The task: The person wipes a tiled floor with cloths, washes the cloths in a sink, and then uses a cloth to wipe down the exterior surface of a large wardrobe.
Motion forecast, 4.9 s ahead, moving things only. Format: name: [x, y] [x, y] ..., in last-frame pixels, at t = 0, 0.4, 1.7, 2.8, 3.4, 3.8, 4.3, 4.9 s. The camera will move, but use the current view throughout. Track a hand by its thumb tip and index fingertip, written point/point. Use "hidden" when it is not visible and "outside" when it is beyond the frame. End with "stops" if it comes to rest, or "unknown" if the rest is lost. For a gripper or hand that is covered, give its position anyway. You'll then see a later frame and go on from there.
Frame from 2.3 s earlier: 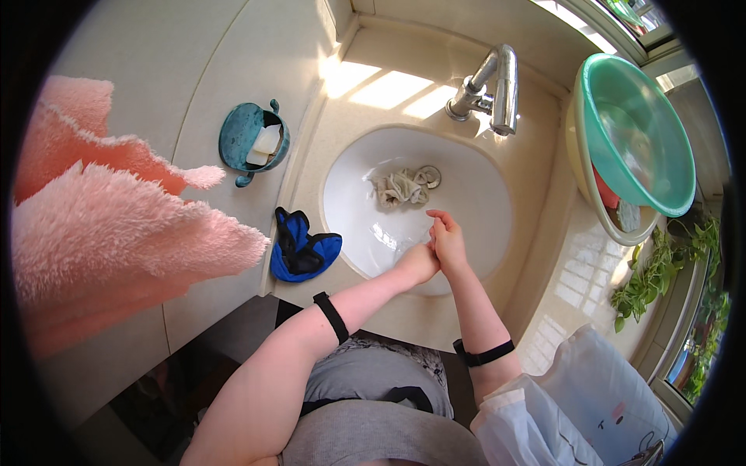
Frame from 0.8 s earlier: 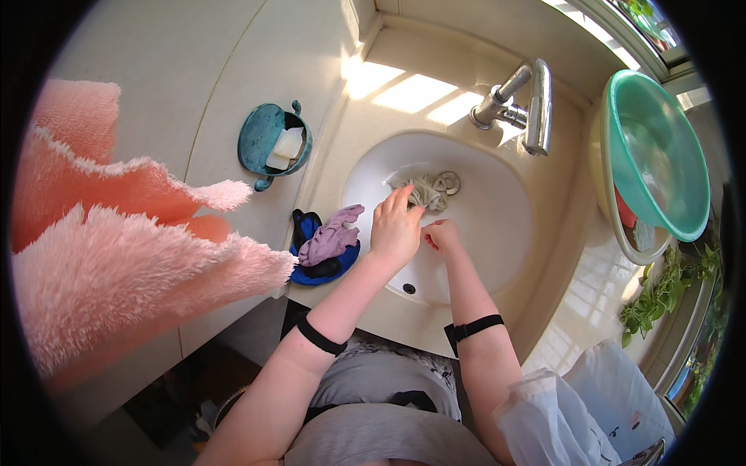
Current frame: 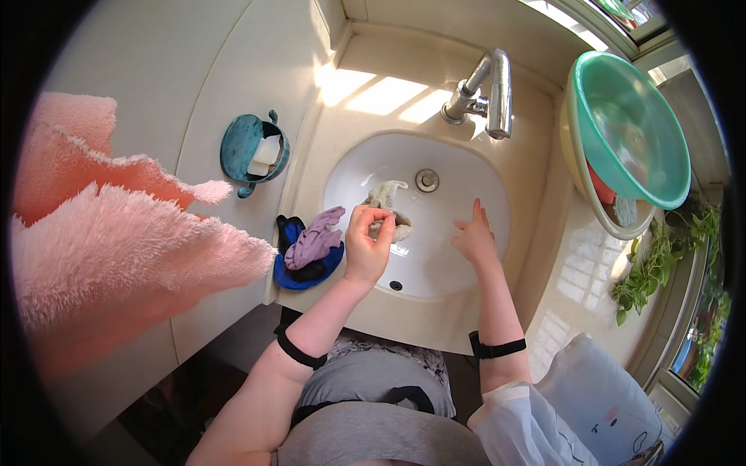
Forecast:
purple cloth: [312, 241] [312, 241] [312, 241] [312, 241] [312, 241] [330, 266] [267, 363] [191, 383]
beige cloth: [388, 212] [376, 217] [404, 259] [407, 235] [395, 254] [370, 263] [256, 342] [204, 325]
blue and black cloth: [303, 263] [303, 263] [303, 263] [303, 263] [303, 263] [290, 269] [263, 355] [175, 370]
left hand: [391, 222]/[388, 219] [380, 232]/[375, 221] [384, 223]/[414, 233] [420, 259]/[416, 259] [395, 268]/[381, 239] [331, 278]/[331, 262] [251, 347]/[255, 337] [183, 369]/[182, 360]
right hand: [455, 241]/[465, 206] [436, 240]/[440, 228] [409, 234]/[411, 232] [404, 239]/[406, 235] [405, 227]/[410, 219] [390, 257]/[392, 243] [266, 339]/[265, 329] [203, 319]/[205, 314]

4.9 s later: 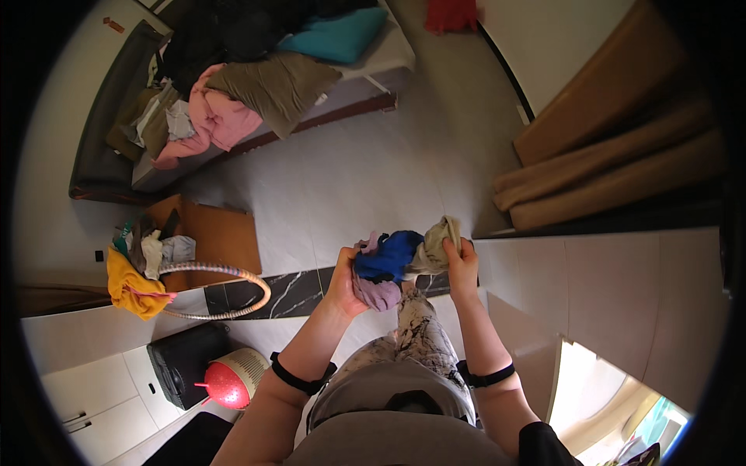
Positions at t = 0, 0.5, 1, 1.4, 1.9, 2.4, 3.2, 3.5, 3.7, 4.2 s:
purple cloth: [375, 291] [359, 198] [267, 125] [236, 88] hidden hidden [371, 64] [426, 34] [447, 18] outside
beige cloth: [436, 246] [374, 146] [292, 92] [305, 67] [323, 37] [342, 10] [400, 47] [466, 38] [482, 21] outside
blue and black cloth: [389, 255] [357, 167] [272, 102] [258, 64] [307, 19] [308, 13] [372, 41] [445, 36] [465, 18] outside
left hand: [359, 248]/[384, 244] [339, 157]/[362, 151] [259, 96]/[279, 92] [232, 63]/[249, 60] [290, 34]/[313, 32] [338, 8]/[353, 19] [395, 38]/[406, 53] [411, 17]/[420, 25] outside outside
right hand: [447, 243]/[444, 237] [381, 157]/[373, 164] [289, 106]/[289, 111] [279, 65]/[273, 70] [319, 25]/[314, 31] [336, 19]/[358, 16] [404, 47]/[409, 69] [479, 35]/[471, 47] [496, 20]/[478, 18] outside

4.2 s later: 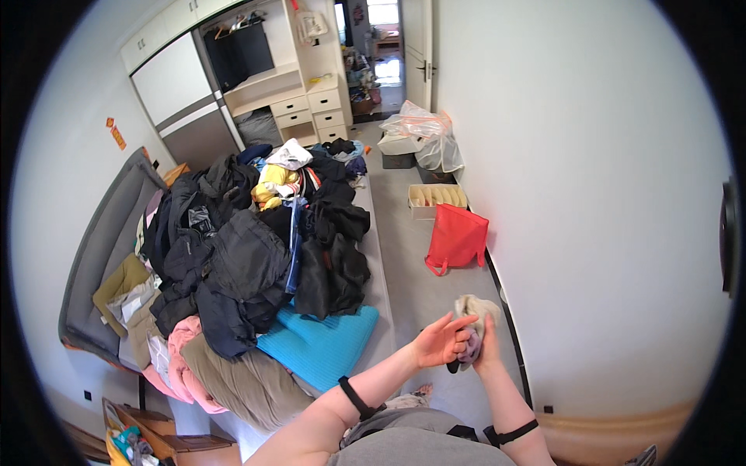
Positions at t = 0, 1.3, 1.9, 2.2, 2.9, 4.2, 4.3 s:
purple cloth: [471, 345] hidden [362, 103] [357, 102] [332, 101] [337, 70] [335, 70]
beige cloth: [476, 312] [391, 158] [384, 131] [385, 125] [380, 107] hidden hidden
blue and black cloth: [455, 365] [394, 129] [371, 103] [363, 98] hidden [382, 161] [382, 161]
left hand: [449, 312]/[474, 317] [389, 116]/[387, 122] [367, 103]/[358, 103] [354, 99]/[352, 100] [329, 101]/[328, 102] [331, 84]/[327, 85] [333, 83]/[328, 84]
right hand: [489, 317]/[470, 315] [390, 113]/[386, 119] [383, 90]/[383, 97] [377, 86]/[378, 92] [367, 80]/[369, 84] [340, 67]/[336, 69] [339, 67]/[335, 69]

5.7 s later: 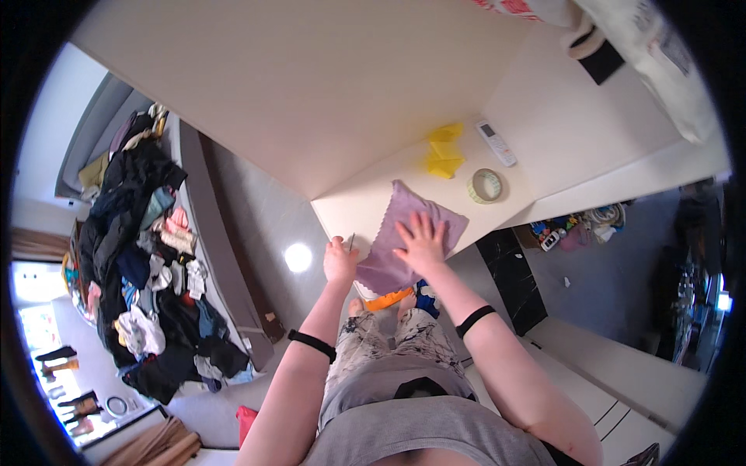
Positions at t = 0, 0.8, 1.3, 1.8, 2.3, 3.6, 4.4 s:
purple cloth: [408, 238] [346, 241] [441, 234] [471, 223] [470, 186] [431, 212] [455, 219]
patterned tape roll: [486, 185] [486, 185] [486, 185] [472, 162] [425, 170] [443, 149] [465, 138]
yellow plastic strip: [444, 150] [444, 150] [444, 150] [444, 150] [444, 150] [372, 190] [457, 130]
small thin metal pin: [351, 242] hidden hidden hidden hidden hidden [458, 137]
left hand: [353, 251]/[341, 242] [307, 255]/[310, 256] [430, 217]/[431, 211] [470, 193]/[473, 189] [424, 199]/[424, 197] [436, 179]/[436, 175] [426, 169]/[421, 146]
right hand: [396, 251]/[400, 223] [329, 252]/[321, 226] [426, 255]/[430, 230] [458, 234]/[465, 208] [459, 173]/[469, 156] [412, 208]/[411, 185] [450, 226]/[450, 203]

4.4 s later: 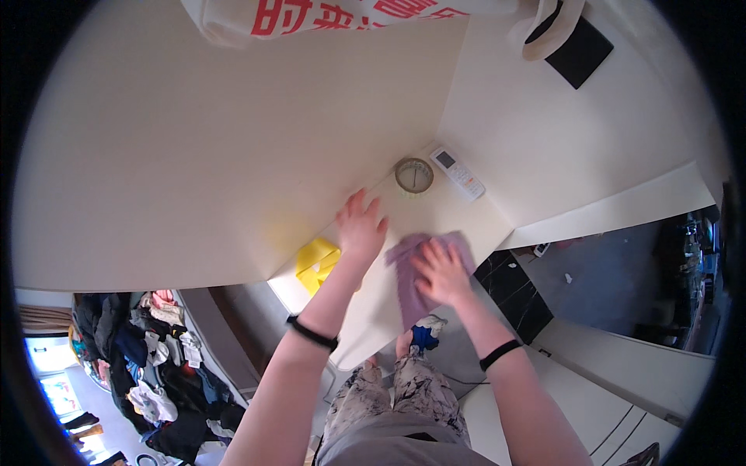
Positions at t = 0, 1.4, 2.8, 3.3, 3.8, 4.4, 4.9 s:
purple cloth: [427, 269] [390, 256] [348, 336] [333, 319] [367, 328] [434, 277] [471, 243]
left hand: [383, 223]/[373, 197] [321, 305]/[318, 293] [315, 343]/[317, 333] [273, 365]/[275, 357] [328, 351]/[327, 332] [403, 302]/[398, 272] [392, 331]/[399, 281]
right hand: [422, 277]/[418, 252] [370, 247]/[380, 223] [336, 355]/[337, 326] [326, 329]/[320, 309] [367, 328]/[393, 321] [439, 261]/[466, 258] [458, 237]/[476, 221]

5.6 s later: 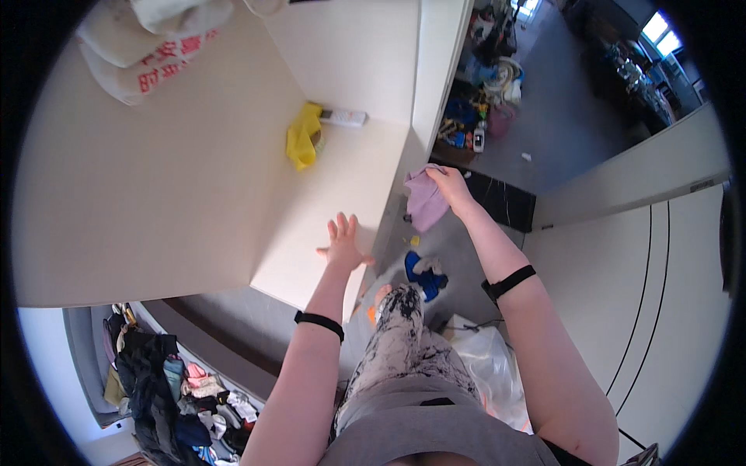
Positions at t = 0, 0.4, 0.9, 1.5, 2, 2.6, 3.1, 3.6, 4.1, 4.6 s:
purple cloth: [425, 199] [425, 311] [410, 302] [407, 321] [439, 322] [459, 154] [414, 81] hidden outside hidden
orange wipes pack: [373, 313] [373, 313] [393, 302] [405, 297] [435, 274] [311, 238] [301, 231] [296, 235] [353, 213] hidden
left hand: [373, 265]/[353, 217] [390, 288]/[393, 270] [378, 346]/[379, 337] [388, 351]/[386, 337] [416, 320]/[403, 284] [325, 245]/[293, 212] [384, 209]/[362, 175] [377, 184]/[366, 156] [400, 113]/[384, 83] outside
right hand: [427, 174]/[423, 181] [427, 298]/[434, 299] [398, 305]/[400, 301] [411, 318]/[407, 313] [448, 315]/[433, 301] [473, 116]/[471, 104] [419, 93]/[399, 73] unknown

